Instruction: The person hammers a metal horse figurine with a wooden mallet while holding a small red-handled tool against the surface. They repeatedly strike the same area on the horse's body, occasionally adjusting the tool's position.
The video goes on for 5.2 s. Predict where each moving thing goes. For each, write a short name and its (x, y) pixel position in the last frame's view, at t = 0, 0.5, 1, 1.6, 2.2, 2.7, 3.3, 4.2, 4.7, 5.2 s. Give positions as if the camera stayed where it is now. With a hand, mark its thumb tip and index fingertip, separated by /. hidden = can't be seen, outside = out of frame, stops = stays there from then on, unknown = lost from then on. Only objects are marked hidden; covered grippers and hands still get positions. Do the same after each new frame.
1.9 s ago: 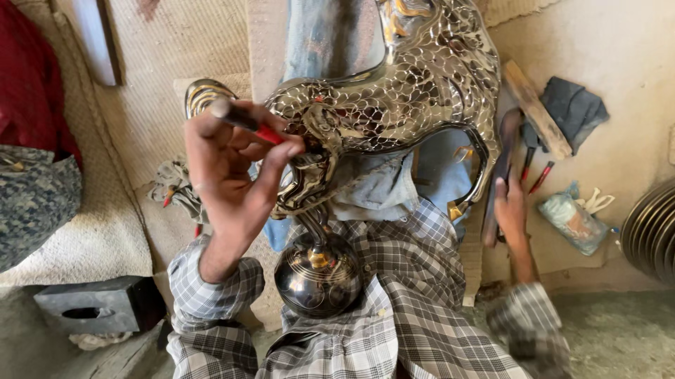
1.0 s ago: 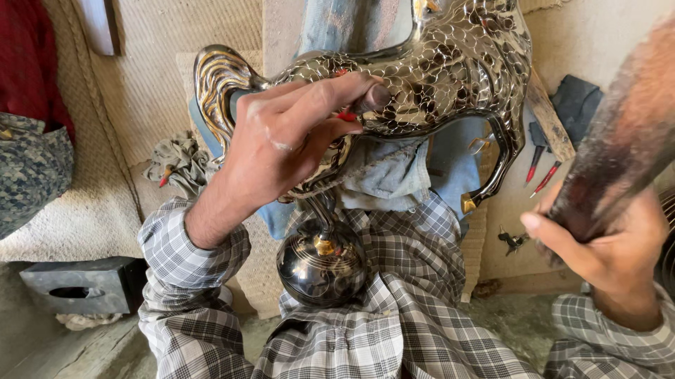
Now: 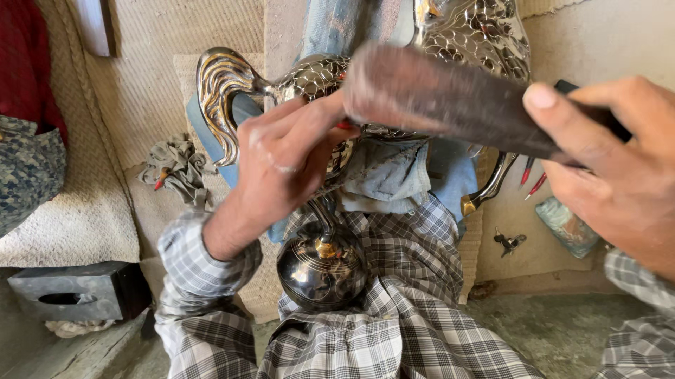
dark wooden mallet: (464, 105) (406, 126) (441, 92) (567, 93) (524, 96) (460, 108) (383, 141) (367, 173) (373, 162) (371, 132)
small red-handled chisel: (344, 124) hidden hidden (366, 125) (384, 118) (359, 127) (327, 136) (281, 148) hidden hidden
left hand: (336, 121)/(356, 98) (317, 150)/(271, 129) (328, 125)/(328, 109) (342, 124)/(382, 87) (351, 123)/(397, 94) (338, 133)/(369, 100) (309, 165)/(286, 145) (314, 195)/(270, 151) (281, 194)/(277, 156) (306, 178)/(263, 144)
right hand: (552, 147)/(539, 91) (547, 146)/(463, 119) (551, 136)/(519, 74) (558, 136)/(626, 95) (541, 138)/(590, 93) (534, 131)/(529, 85) (511, 131)/(419, 118) (485, 142)/(394, 148) (505, 134)/(405, 118) (524, 127)/(433, 110)

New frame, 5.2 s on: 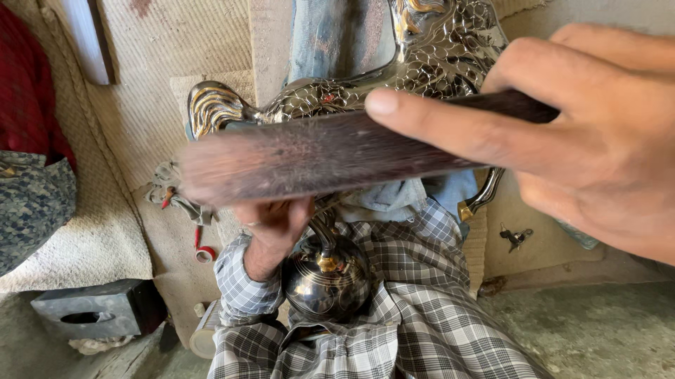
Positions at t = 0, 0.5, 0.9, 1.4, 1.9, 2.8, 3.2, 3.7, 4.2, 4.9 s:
dark wooden mallet: (353, 149) (401, 125) (543, 98) (572, 187) (493, 208) (520, 188) (491, 187) (480, 133) (488, 81) (335, 144)
small red-handled chisel: hidden hidden (359, 153) (379, 156) (385, 179) (379, 154) (381, 157) (368, 129) (320, 129) (295, 154)
metal horse figurine: (374, 103) (374, 103) (374, 103) (374, 103) (386, 110) (391, 116) (393, 112) (383, 103) (373, 106) (374, 91)
left hand: (301, 191)/(255, 163) (315, 154)/(312, 141) (334, 142)/(360, 129) (336, 146)/(392, 146) (335, 150)/(398, 171) (360, 162)/(408, 149) (363, 166)/(410, 151) (335, 131)/(375, 103) (319, 137)/(320, 112) (267, 191)/(248, 160)
right hand: (509, 132)/(409, 127) (530, 136)/(452, 97) (516, 161)/(560, 90) (458, 242)/(525, 190) (433, 249)/(453, 252) (457, 245)/(513, 197) (465, 228)/(521, 188) (490, 194)/(500, 152) (513, 150)/(490, 102) (463, 132)/(384, 135)

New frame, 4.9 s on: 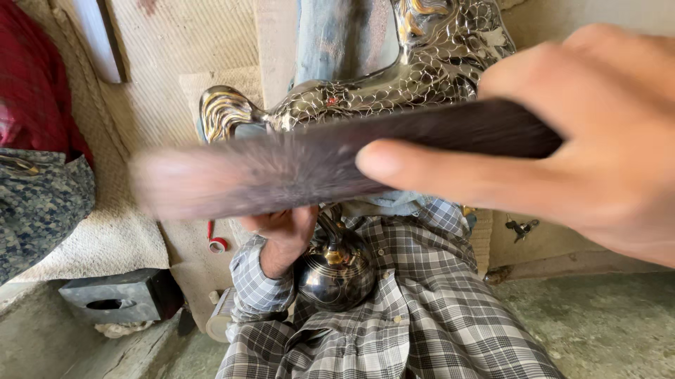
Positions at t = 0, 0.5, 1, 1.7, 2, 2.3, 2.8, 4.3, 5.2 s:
dark wooden mallet: (343, 163) (363, 195) (341, 171) (361, 144) (347, 119) (425, 111) (499, 88) (407, 129) (478, 120)
small red-handled chisel: (301, 160) (287, 173) hidden hidden hidden (325, 146) (357, 134) hidden (366, 135)
left hand: (274, 194)/(254, 162) (303, 179)/(280, 161) (287, 198)/(266, 159) (299, 157)/(252, 145) (305, 153)/(280, 138) (330, 148)/(326, 123) (354, 144)/(363, 107) (319, 146)/(292, 130) (351, 138)/(382, 99)
right hand: (478, 150)/(393, 157) (451, 184)/(339, 218) (477, 144)/(373, 161) (494, 120)/(383, 127) (517, 109)/(405, 100) (529, 136)/(475, 80) (525, 151)/(553, 70) (516, 141)/(490, 91) (508, 163)/(552, 98)

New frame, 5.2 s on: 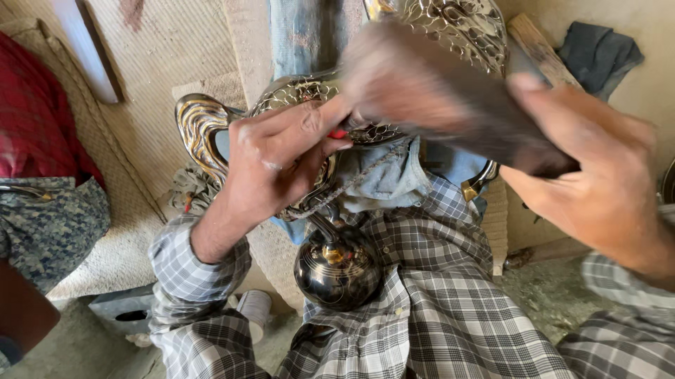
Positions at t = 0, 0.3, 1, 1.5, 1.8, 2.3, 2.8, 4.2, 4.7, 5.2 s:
dark wooden mallet: (454, 103) (599, 128) (478, 198) (474, 191) (554, 252) (566, 223) (518, 171) (453, 208) (480, 198) (523, 222)
small red-handled chisel: (341, 133) (361, 138) (382, 165) (385, 149) (385, 165) (379, 155) (349, 119) (373, 189) (372, 172) (376, 178)
metal horse figurine: (364, 105) (364, 105) (379, 101) (388, 102) (391, 104) (391, 103) (385, 107) (382, 120) stops
left hand: (330, 137)/(348, 94) (319, 149)/(375, 115) (336, 156)/(410, 157) (370, 155)/(420, 136) (365, 170)/(425, 161) (333, 149)/(405, 147) (342, 120)/(364, 91) (339, 161)/(392, 180) (347, 174)/(399, 162) (341, 171)/(404, 173)
right hand: (496, 145)/(522, 70) (506, 193)/(599, 155) (438, 250)/(515, 209) (435, 242)/(489, 202) (455, 267)/(539, 248) (460, 254)/(544, 221) (456, 235)/(508, 182) (439, 256)/(497, 228) (440, 242)/(491, 210) (444, 249)/(505, 219)

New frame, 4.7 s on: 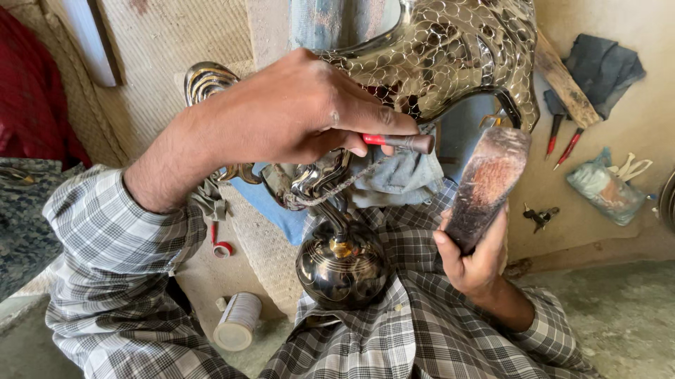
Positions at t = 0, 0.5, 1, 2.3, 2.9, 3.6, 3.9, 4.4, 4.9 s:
dark wooden mallet: (485, 189) (531, 210) (481, 162) (374, 137) (307, 169) (400, 12) outside (266, 68) (276, 59)
small red-handled chisel: (385, 140) (388, 149) (366, 121) hidden hidden (279, 110) (283, 118) hidden hidden
metal horse figurine: (399, 84) (398, 83) (392, 80) (370, 70) (370, 70) (363, 95) (381, 89) stops
left hand: (357, 145)/(414, 127) (350, 144)/(418, 142) (316, 117)/(378, 93) (318, 143)/(308, 123) (311, 160)/(270, 132) (301, 118)/(264, 75) (298, 129)/(271, 93) (300, 147)/(248, 131) (297, 143)/(239, 135)
right hand: (443, 235)/(496, 200) (447, 241)/(513, 205) (467, 239)/(524, 186) (502, 152)/(427, 134) (472, 122)/(349, 137) (473, 71)/outside (475, 60)/outside (449, 37)/(301, 38) (425, 28)/(285, 33)

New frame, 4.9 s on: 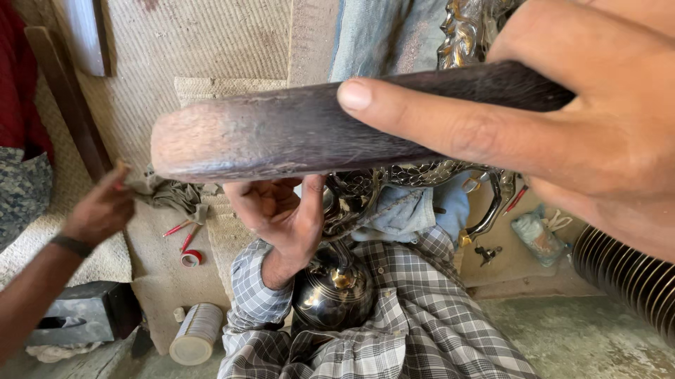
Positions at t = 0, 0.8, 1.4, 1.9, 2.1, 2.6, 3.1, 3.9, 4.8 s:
dark wooden mallet: (348, 126) (398, 126) (461, 120) (476, 161) (482, 172) (555, 209) (566, 140) (396, 147) (360, 123)
small red-handled chisel: hidden hidden (361, 149) (378, 163) (394, 168) (400, 183) (320, 138) hidden hidden
left hand: (312, 173)/(259, 162) (327, 169)/(306, 155) (354, 154)/(370, 108) (346, 160)/(400, 131) (342, 159)/(414, 149) (352, 174)/(427, 174) (337, 150)/(311, 105) (307, 186)/(249, 184) (309, 193)/(234, 183)
right hand: (483, 127)/(373, 117) (525, 131)/(448, 104) (535, 168)/(522, 92) (528, 187)/(552, 156) (509, 200)/(548, 165) (496, 216)/(575, 207) (503, 218)/(548, 122) (515, 149)/(441, 130) (479, 152)/(421, 115)

